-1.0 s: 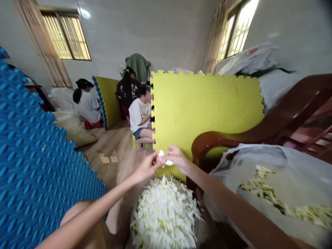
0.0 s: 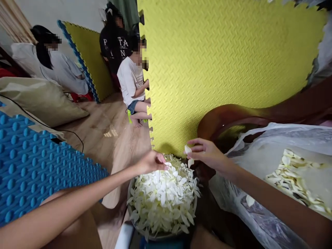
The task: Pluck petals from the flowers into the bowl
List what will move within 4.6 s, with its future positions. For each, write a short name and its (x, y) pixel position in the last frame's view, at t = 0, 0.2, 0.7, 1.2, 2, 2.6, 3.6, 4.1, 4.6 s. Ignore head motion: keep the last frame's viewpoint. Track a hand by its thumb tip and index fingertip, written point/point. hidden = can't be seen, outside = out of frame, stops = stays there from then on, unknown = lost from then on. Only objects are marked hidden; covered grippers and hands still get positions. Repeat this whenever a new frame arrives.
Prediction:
single white flower: (189, 154) (193, 167) (176, 166) (194, 152) (187, 163) (173, 161) (196, 161) (209, 162) (232, 224)
left hand: (169, 167)/(166, 164) (170, 168)/(171, 160) (176, 166)/(174, 167) (152, 146)/(153, 148) (189, 169)/(185, 167) (169, 157)/(165, 162) unknown
right hand: (188, 154)/(190, 145) (188, 168)/(192, 159) (172, 161)/(178, 155) (190, 148)/(196, 145) (179, 166)/(194, 163) (173, 164)/(181, 161) unknown

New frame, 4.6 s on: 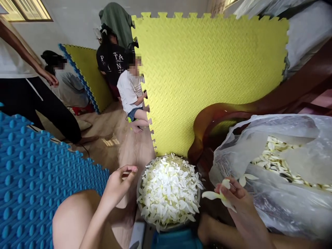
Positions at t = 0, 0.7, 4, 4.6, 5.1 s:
single white flower: (221, 194) (191, 197) hidden (258, 153) (250, 166)
left hand: (139, 170)/(139, 171) (186, 196)/(184, 193) (199, 142)/(192, 143) (181, 150)/(179, 147) (174, 160)/(173, 157)
right hand: (218, 185)/(223, 182) (190, 193)/(194, 190) unknown

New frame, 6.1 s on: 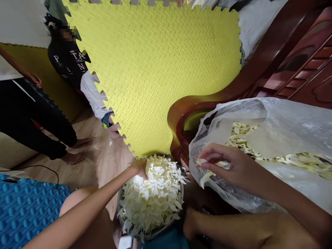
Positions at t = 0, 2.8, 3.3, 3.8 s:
single white flower: (206, 171) (237, 153) (225, 167) (239, 140)
right hand: (201, 163)/(203, 162) (231, 149)/(238, 146) (221, 162)/(228, 161) (239, 140)/(253, 135)

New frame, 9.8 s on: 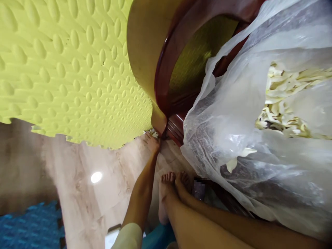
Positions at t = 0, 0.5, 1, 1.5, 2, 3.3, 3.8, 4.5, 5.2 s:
handful of white flowers: (151, 133) (150, 132) (119, 151) hidden hidden hidden hidden hidden hidden
left hand: (158, 137)/(151, 132) (157, 135)/(154, 132) (116, 142)/(122, 142) unknown

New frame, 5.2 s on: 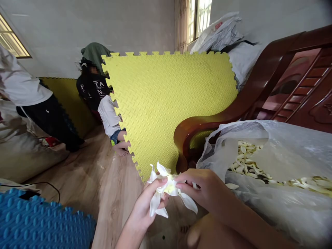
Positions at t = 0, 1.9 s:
single white flower: (193, 184) (204, 188)
handful of white flowers: (167, 188) (170, 202)
left hand: (169, 179)/(164, 179) (174, 189)/(168, 183)
right hand: (179, 184)/(175, 184) (186, 181)/(190, 191)

